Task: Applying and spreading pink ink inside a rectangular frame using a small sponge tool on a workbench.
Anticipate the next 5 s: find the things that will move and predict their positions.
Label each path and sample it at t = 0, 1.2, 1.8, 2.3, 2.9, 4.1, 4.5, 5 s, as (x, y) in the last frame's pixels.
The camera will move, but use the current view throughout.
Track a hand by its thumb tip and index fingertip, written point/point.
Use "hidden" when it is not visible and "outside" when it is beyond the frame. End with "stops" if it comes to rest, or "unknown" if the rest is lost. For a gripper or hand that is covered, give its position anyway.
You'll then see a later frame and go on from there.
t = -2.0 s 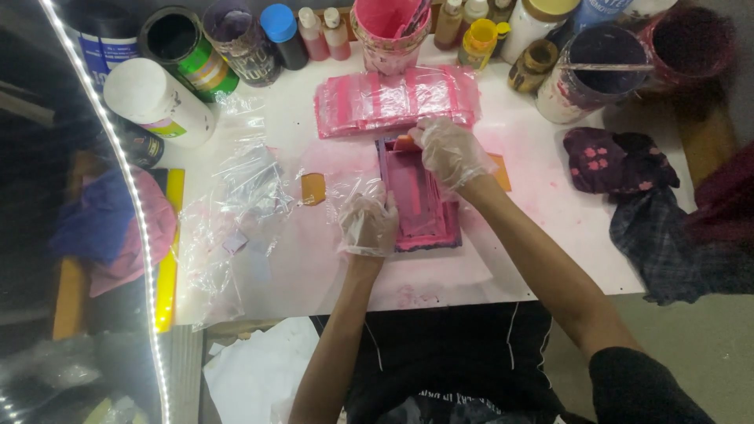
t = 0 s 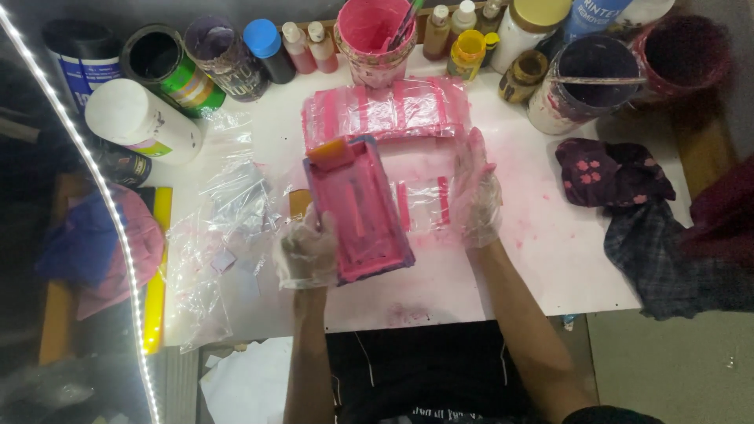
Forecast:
pink-inked rectangular screen frame: (358, 210) (373, 209) (371, 209) (369, 208) (369, 207) (371, 209) (374, 208) (367, 208)
small orange squeegee: (331, 154) (357, 157) (357, 157) (357, 157) (357, 157) (358, 164) (371, 228) (376, 209)
left hand: (338, 215)/(324, 229) (358, 209)/(342, 216) (357, 203)/(340, 209) (354, 204)/(335, 211) (350, 205)/(331, 213) (348, 198)/(333, 203) (354, 202)/(341, 205) (340, 203)/(335, 203)
right hand: (500, 171)/(480, 136) (547, 160)/(501, 142) (545, 159)/(499, 142) (545, 157)/(499, 141) (545, 156)/(498, 144) (370, 167)/(371, 158) (376, 231)/(385, 228) (371, 220)/(378, 214)

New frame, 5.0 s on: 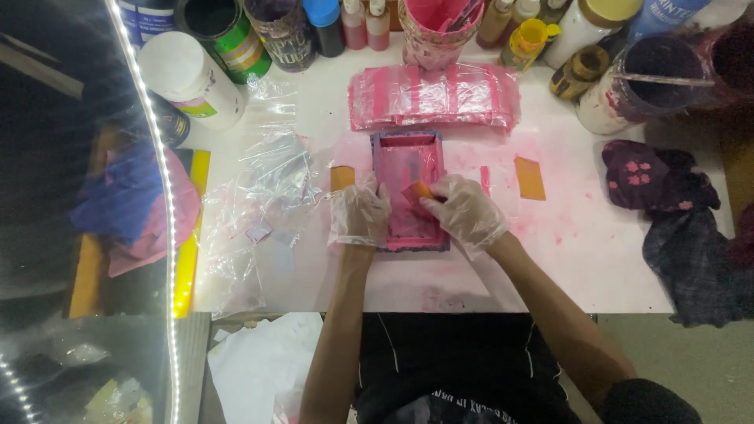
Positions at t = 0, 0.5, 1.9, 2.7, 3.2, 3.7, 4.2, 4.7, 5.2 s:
small orange squeegee: (419, 194) (401, 166) (399, 160) (428, 179) (417, 161) (407, 194) (403, 149) (404, 204) (397, 142)
left hand: (384, 184)/(378, 184) (388, 188)/(377, 191) (388, 182)/(364, 187) (387, 182)/(374, 185) (385, 184)/(373, 185) (388, 186)/(377, 192) (381, 183)/(367, 178) (390, 184)/(375, 199) (387, 181)/(373, 193)
right hand: (415, 205)/(421, 199) (410, 189)/(419, 190) (409, 161)/(415, 165) (416, 190)/(428, 183) (413, 171)/(422, 165) (419, 201)/(419, 199) (407, 167)/(410, 157) (414, 212)/(414, 212) (400, 147)/(408, 151)

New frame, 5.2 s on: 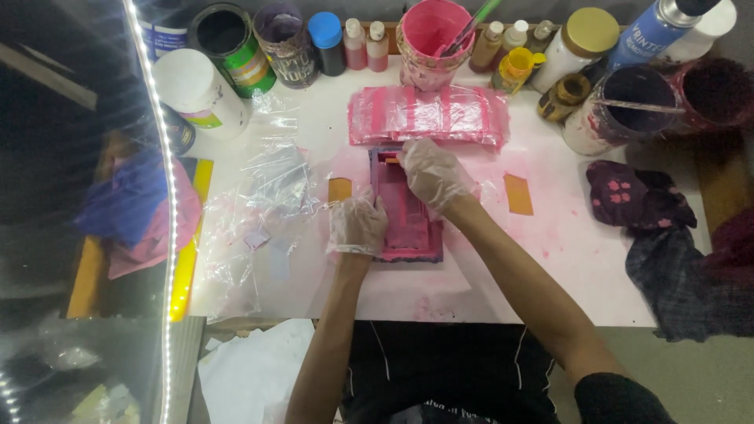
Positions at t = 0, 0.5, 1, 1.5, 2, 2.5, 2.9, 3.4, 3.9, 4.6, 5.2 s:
pink-inked rectangular screen frame: (405, 205) (405, 205) (404, 204) (408, 206) (405, 206) (407, 206) (406, 206) (406, 206) (405, 206) (362, 201) (321, 222)
small orange squeegee: (396, 159) (403, 225) (404, 218) (397, 184) (402, 243) (402, 156) (406, 155) (406, 155) (406, 155) (345, 142) (295, 161)
left hand: (386, 195)/(372, 207) (385, 201)/(377, 211) (387, 199)/(373, 209) (383, 202)/(374, 206) (383, 201)/(375, 203) (382, 201)/(377, 205) (385, 200)/(375, 210) (388, 200)/(376, 215) (393, 194)/(374, 205) (342, 200)/(328, 199) (300, 221)/(288, 218)
right hand: (398, 163)/(406, 168) (417, 228)/(415, 232) (408, 219)/(414, 217) (407, 188)/(407, 189) (409, 225)/(414, 231) (402, 156)/(406, 158) (417, 147)/(422, 135) (501, 165)/(477, 138) (486, 178)/(465, 137) (492, 180)/(471, 133) (547, 167)/(515, 149)

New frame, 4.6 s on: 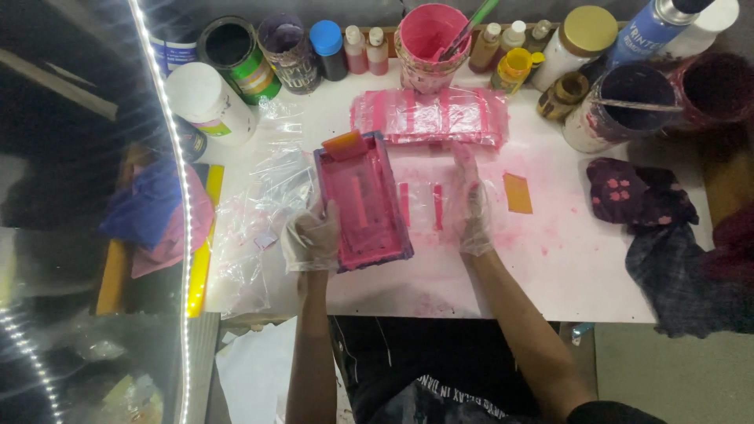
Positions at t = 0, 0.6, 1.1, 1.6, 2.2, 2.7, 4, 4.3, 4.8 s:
pink-inked rectangular screen frame: (363, 201) (324, 222) (359, 217) (358, 213) (365, 213) (373, 213) (431, 194) (431, 186) (447, 175)
small orange squeegee: (344, 146) (296, 166) (341, 157) (336, 154) (348, 153) (359, 152) (438, 143) (456, 139) (478, 132)
clear plastic sheet with pink stripes: (418, 204) (418, 204) (443, 208) (444, 207) (447, 206) (444, 208) hidden hidden hidden
left hand: (344, 201)/(331, 200) (304, 221)/(292, 218) (334, 214)/(320, 212) (333, 213)/(320, 211) (345, 209)/(332, 203) (349, 211)/(338, 203) (406, 191)/(396, 190) (406, 185)/(392, 197) (423, 173)/(410, 184)
right hand: (482, 181)/(465, 135) (539, 166)/(509, 148) (498, 204)/(513, 199) (512, 199)/(519, 199) (530, 191)/(531, 189) (524, 194)/(533, 188) (448, 150)/(448, 132) (457, 158)/(466, 152) (466, 147)/(475, 142)

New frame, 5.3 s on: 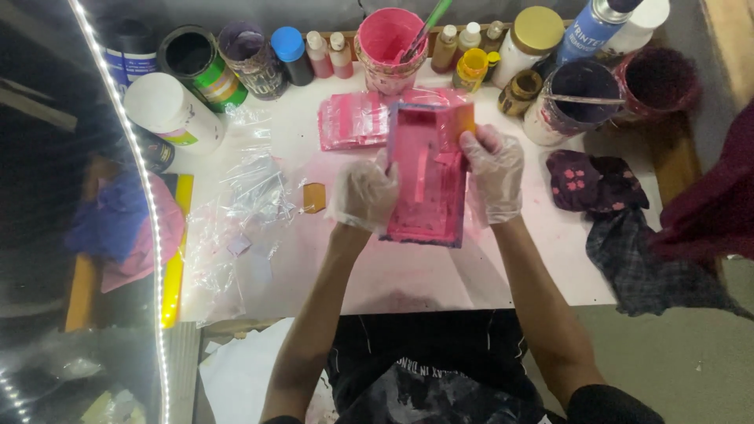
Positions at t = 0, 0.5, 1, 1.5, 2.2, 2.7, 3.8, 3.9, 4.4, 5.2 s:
pink-inked rectangular screen frame: (428, 174) (358, 217) stops
small orange squeegee: (457, 122) (367, 170) (362, 173) (359, 178) (340, 175) (352, 225) (352, 208) (354, 222) (352, 186) (356, 249)
left hand: (397, 164)/(386, 152) (340, 215)/(333, 212) (335, 211)/(325, 211) (333, 209)/(321, 215) (335, 202)/(323, 216) (336, 206)/(326, 214) (338, 209)/(329, 225) (336, 211)/(328, 226) (328, 213)/(329, 228) (337, 211)/(329, 220)
right hand: (456, 135)/(458, 128) (363, 180)/(363, 179) (363, 181)/(365, 182) (356, 186)/(357, 188) (349, 181)/(353, 179) (355, 230)/(359, 224) (364, 216)/(365, 215) (365, 228)/(368, 228) (356, 193)/(355, 191) (363, 243)/(369, 242)

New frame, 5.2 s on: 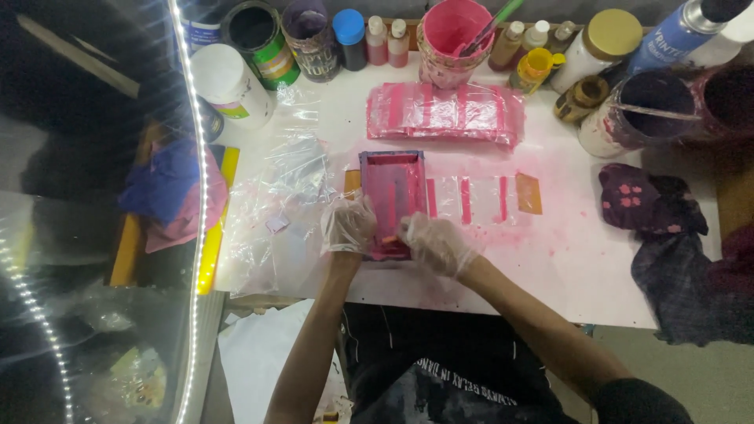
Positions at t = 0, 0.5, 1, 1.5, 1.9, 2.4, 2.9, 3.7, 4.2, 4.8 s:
small orange squeegee: (392, 238) (386, 169) (391, 230) (399, 175) (384, 178) (396, 236) (410, 204) (386, 197) (390, 225) (385, 172)
right hand: (401, 233)/(406, 233) (392, 172)/(403, 177) (395, 226)/(400, 240) (395, 184)/(403, 176) (390, 184)/(397, 183) (407, 240)/(405, 243) (406, 216)/(411, 217) (395, 205)/(397, 204) (400, 227)/(402, 226) (395, 174)/(399, 169)

